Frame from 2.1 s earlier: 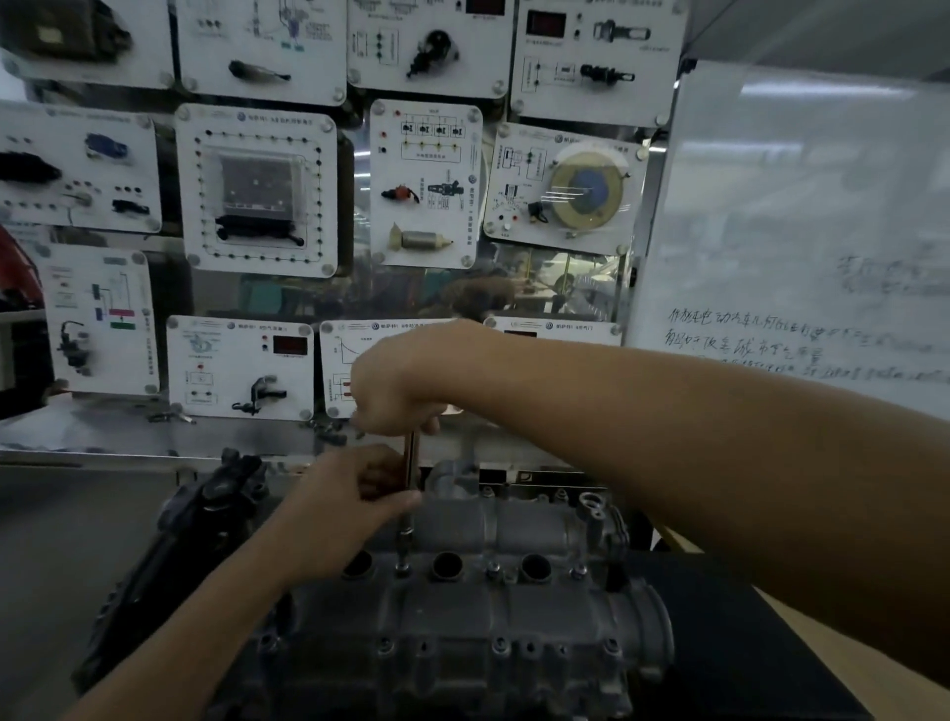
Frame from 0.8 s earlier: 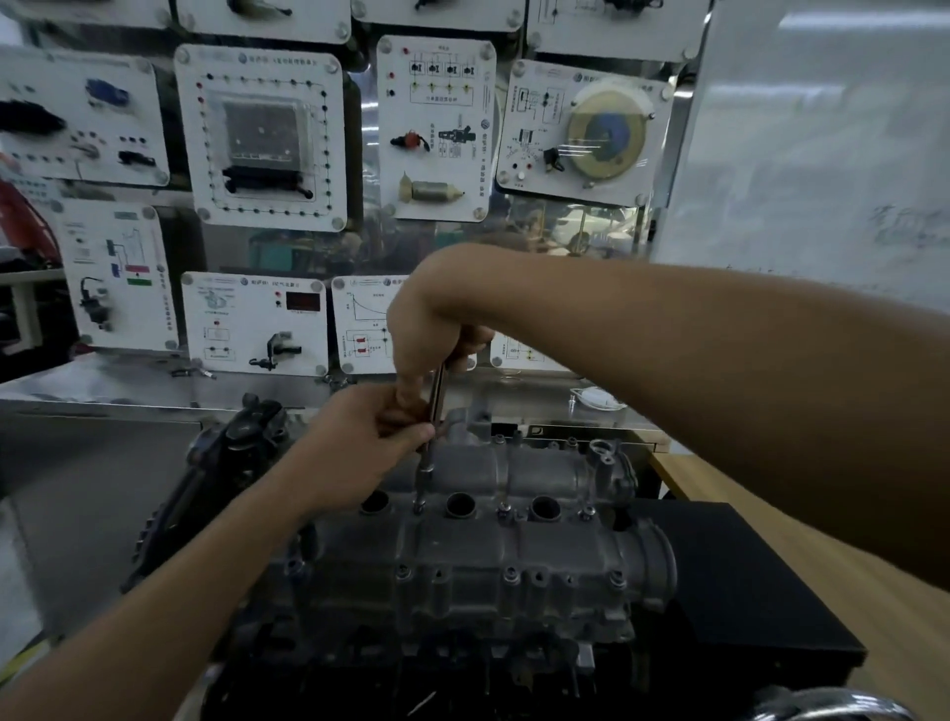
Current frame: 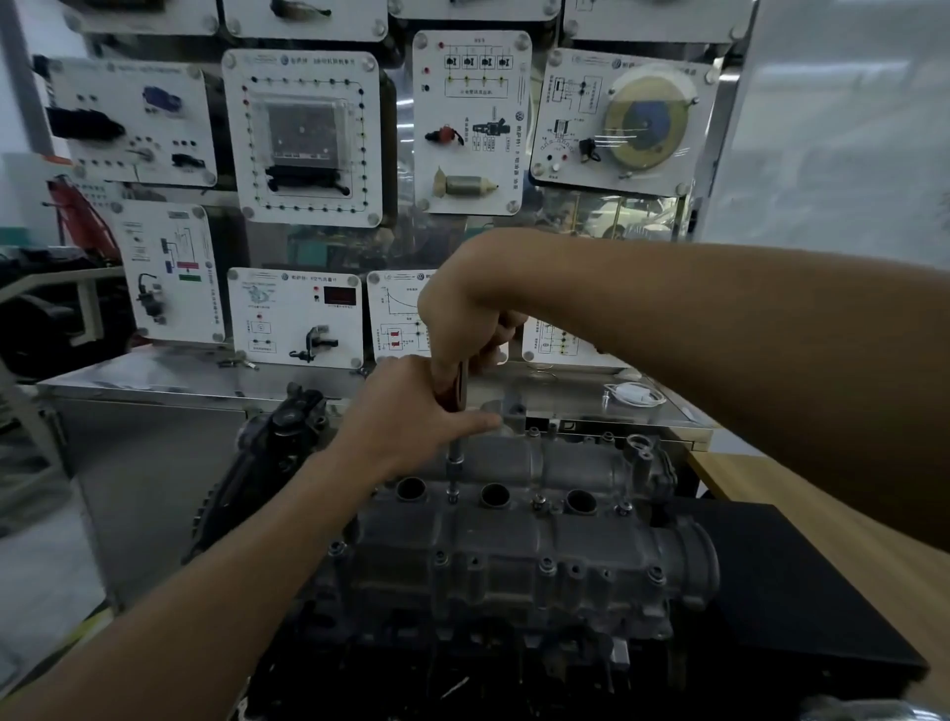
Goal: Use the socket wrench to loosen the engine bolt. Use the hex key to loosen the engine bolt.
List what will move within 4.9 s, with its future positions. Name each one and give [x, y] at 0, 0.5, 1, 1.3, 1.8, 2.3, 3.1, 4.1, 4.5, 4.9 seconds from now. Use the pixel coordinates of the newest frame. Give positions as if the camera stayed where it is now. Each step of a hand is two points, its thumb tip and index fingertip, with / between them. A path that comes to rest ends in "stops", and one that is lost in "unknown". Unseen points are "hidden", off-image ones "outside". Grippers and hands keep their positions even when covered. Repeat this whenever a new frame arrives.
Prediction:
chrome socket wrench extension bar: [459, 398] [478, 401] [473, 389] [755, 378] outside outside hidden hidden hidden hidden
silver L-shaped hex key: hidden hidden hidden hidden outside outside [784, 510] [612, 385] [619, 394] [627, 395]
left hand: [500, 415]/[454, 409] [502, 427]/[446, 416] [524, 396]/[474, 400] [719, 400]/[724, 423] outside outside [736, 422]/[736, 410] [638, 335]/[638, 333] [641, 341]/[649, 337] [645, 335]/[656, 333]
right hand: [432, 380]/[478, 362] [443, 377]/[486, 369] [464, 355]/[488, 346] [796, 337]/[829, 364] outside outside [712, 456]/[725, 468] [605, 361]/[598, 371] [610, 372]/[606, 389] [621, 363]/[613, 381]

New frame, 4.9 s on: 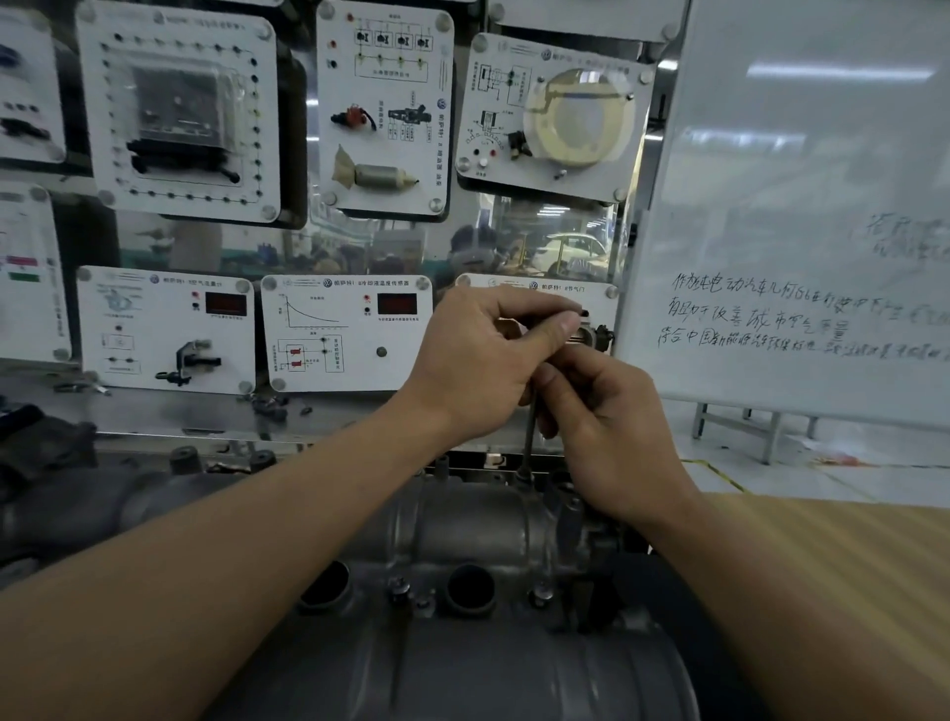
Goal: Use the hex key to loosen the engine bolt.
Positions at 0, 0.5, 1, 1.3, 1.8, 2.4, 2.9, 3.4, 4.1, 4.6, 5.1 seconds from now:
silver L-shaped hex key: [533, 398] [544, 386] [552, 383] [539, 381] [552, 390] [551, 386] [550, 372] [560, 383] [555, 382] [546, 382] [561, 381]
left hand: [569, 317]/[583, 311] [554, 316]/[579, 326] [547, 306]/[583, 316] [590, 300]/[579, 308] [562, 311]/[592, 299] [538, 301]/[576, 301] [619, 317]/[573, 321] [547, 306]/[583, 303] [542, 306]/[582, 306] [595, 301]/[580, 312] [560, 316]/[599, 291]
right hand: [537, 361]/[523, 385] [522, 379]/[515, 405] [539, 371]/[520, 410] [519, 388]/[512, 421] [536, 370]/[514, 419] [542, 369]/[520, 415] [526, 381]/[514, 426] [527, 374]/[516, 415] [531, 380]/[513, 405] [526, 382]/[510, 421] [540, 370]/[517, 419]

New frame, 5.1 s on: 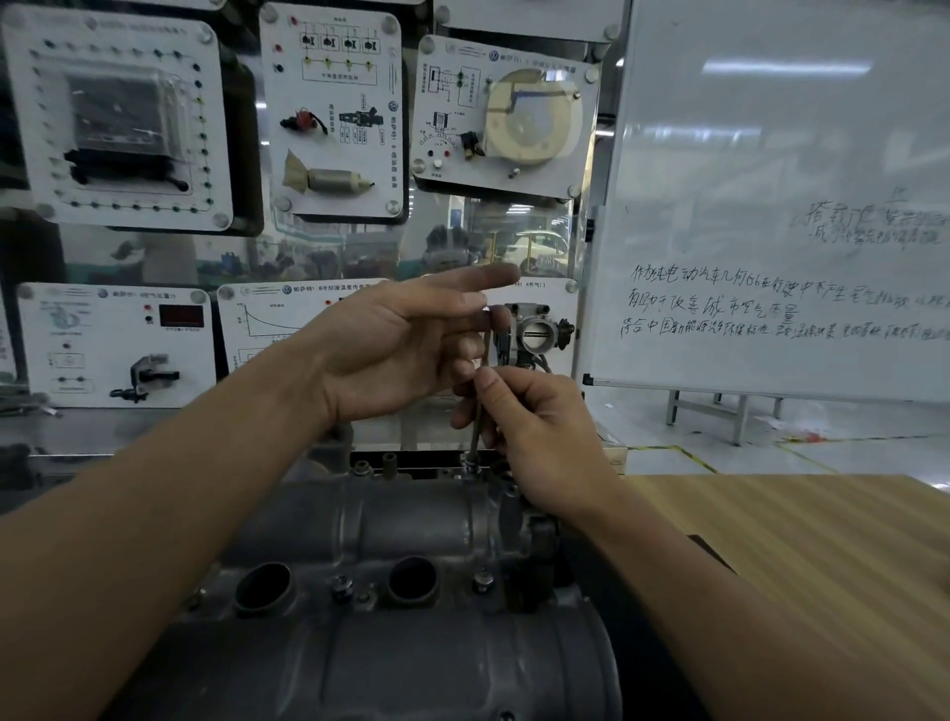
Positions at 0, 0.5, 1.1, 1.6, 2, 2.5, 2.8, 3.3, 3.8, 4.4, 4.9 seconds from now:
left hand: [489, 309]/[529, 284] [489, 300]/[512, 306] [488, 330]/[515, 318] [500, 292]/[502, 315] [508, 289]/[508, 322] [500, 298]/[515, 320] [499, 288]/[491, 323] [507, 302]/[513, 329] [480, 291]/[505, 309] [516, 311]/[522, 323] [462, 297]/[514, 301]
right hand: [480, 364]/[458, 413] [464, 376]/[454, 414] [469, 371]/[457, 403] [475, 367]/[452, 406] [470, 372]/[456, 417] [477, 366]/[472, 386] [460, 381]/[456, 399] [474, 368]/[451, 400] [470, 369]/[452, 409] [473, 370]/[461, 403] [476, 367]/[456, 412]

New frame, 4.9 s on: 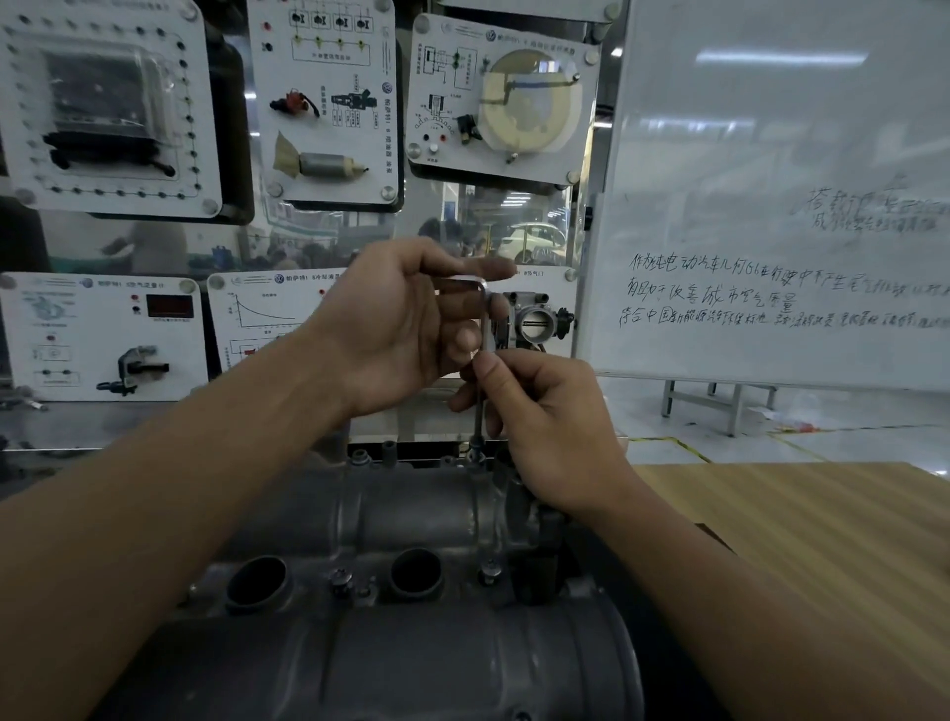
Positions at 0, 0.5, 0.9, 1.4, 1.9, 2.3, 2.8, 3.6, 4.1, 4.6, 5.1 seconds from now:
silver L-shaped hex key: [484, 351] [475, 351] [486, 349] [474, 350] [490, 349] [472, 348] [479, 342] [493, 347] [483, 336] [478, 323] [360, 367]
left hand: [465, 274]/[519, 279] [536, 273]/[509, 294] [466, 272]/[523, 288] [542, 263]/[504, 299] [484, 273]/[502, 294] [540, 264]/[511, 287] [474, 259]/[497, 245] [515, 345]/[490, 335] [502, 323]/[487, 310] [501, 307]/[477, 282] [370, 350]/[363, 330]
right hand: [480, 349]/[460, 396] [476, 351]/[459, 406] [487, 342]/[465, 396] [466, 364]/[458, 399] [471, 358]/[465, 386] [464, 373]/[464, 378] [458, 374]/[470, 374] [467, 371]/[466, 390] [467, 372]/[460, 379] [467, 363]/[449, 385] [353, 397]/[377, 424]

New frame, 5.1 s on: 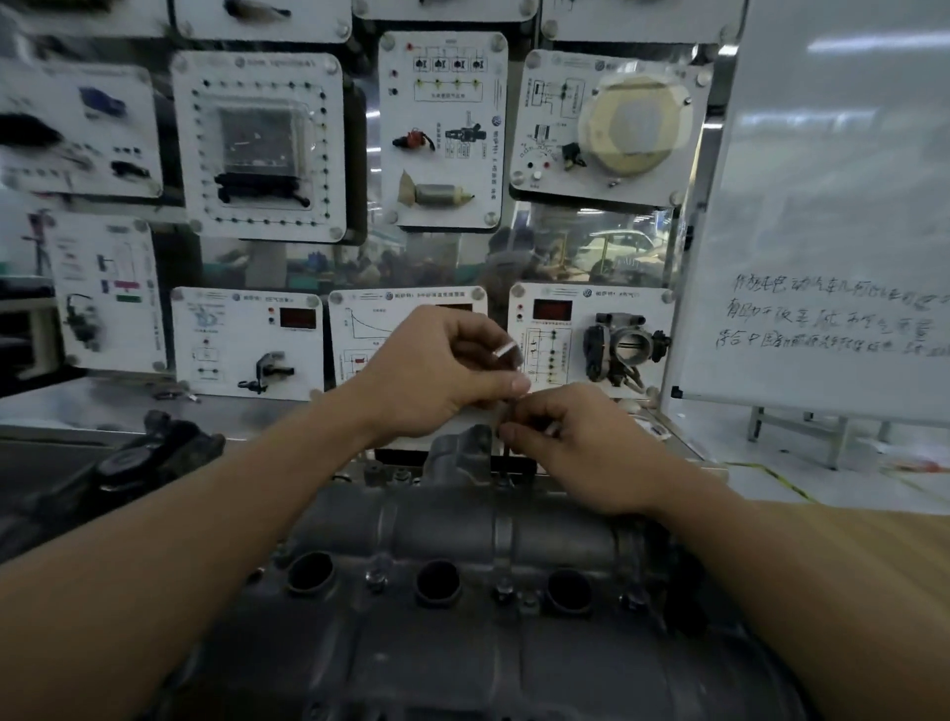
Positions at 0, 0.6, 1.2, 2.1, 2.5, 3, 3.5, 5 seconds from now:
left hand: [522, 388]/[517, 371] [522, 367]/[549, 361] [528, 388]/[529, 374] [513, 406]/[494, 395] [516, 397]/[518, 392] [536, 403]/[517, 392] [519, 396]/[543, 385] [514, 395]/[537, 384]
right hand: [500, 427]/[517, 452] [503, 427]/[532, 462] [491, 438]/[505, 450] [491, 430]/[493, 430] [500, 428]/[513, 447] [495, 435]/[507, 434] [501, 420]/[518, 453] [500, 420]/[507, 449]

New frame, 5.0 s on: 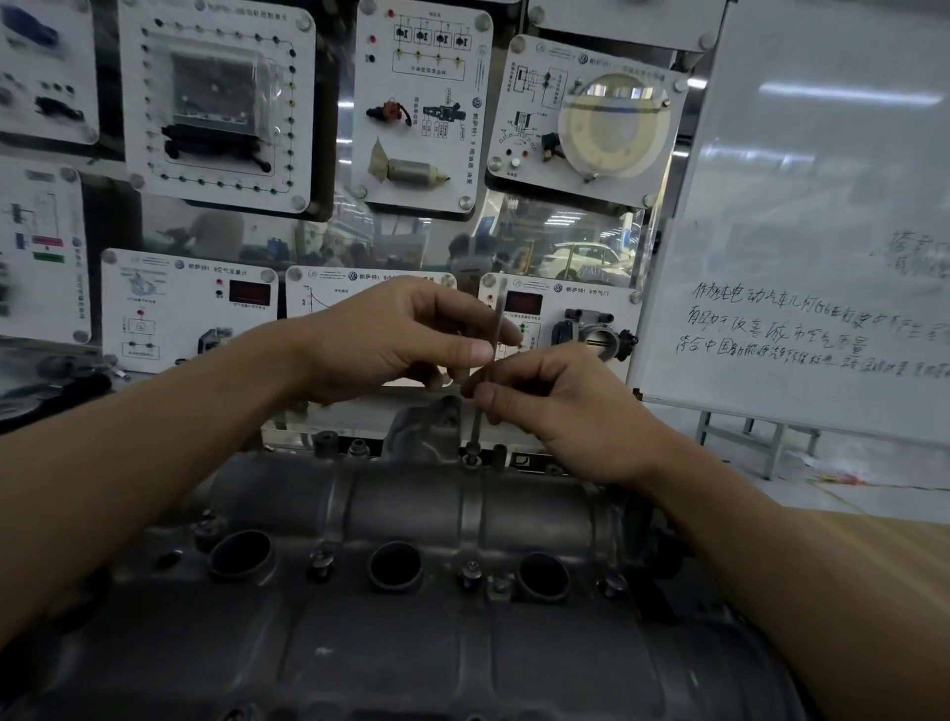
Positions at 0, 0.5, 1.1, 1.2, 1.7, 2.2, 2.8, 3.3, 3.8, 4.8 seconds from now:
silver L-shaped hex key: [488, 360] [495, 359] [488, 356] [488, 357] [486, 357] [489, 354] [494, 353] [487, 357] [486, 356] [495, 339]
left hand: [492, 359]/[517, 351] [509, 365]/[488, 356] [512, 361]/[477, 357] [510, 364]/[488, 353] [510, 351]/[482, 344] [507, 345]/[502, 351] [503, 343]/[527, 342] [513, 350]/[493, 344] [529, 350]/[482, 346] [484, 333]/[505, 323]
right hand: [474, 390]/[480, 421] [477, 390]/[482, 402] [472, 392]/[480, 410] [475, 389]/[485, 415] [469, 387]/[473, 397] [470, 380]/[467, 394] [485, 376]/[480, 401] [481, 377]/[476, 387] [478, 378]/[481, 381] [481, 366]/[484, 401]

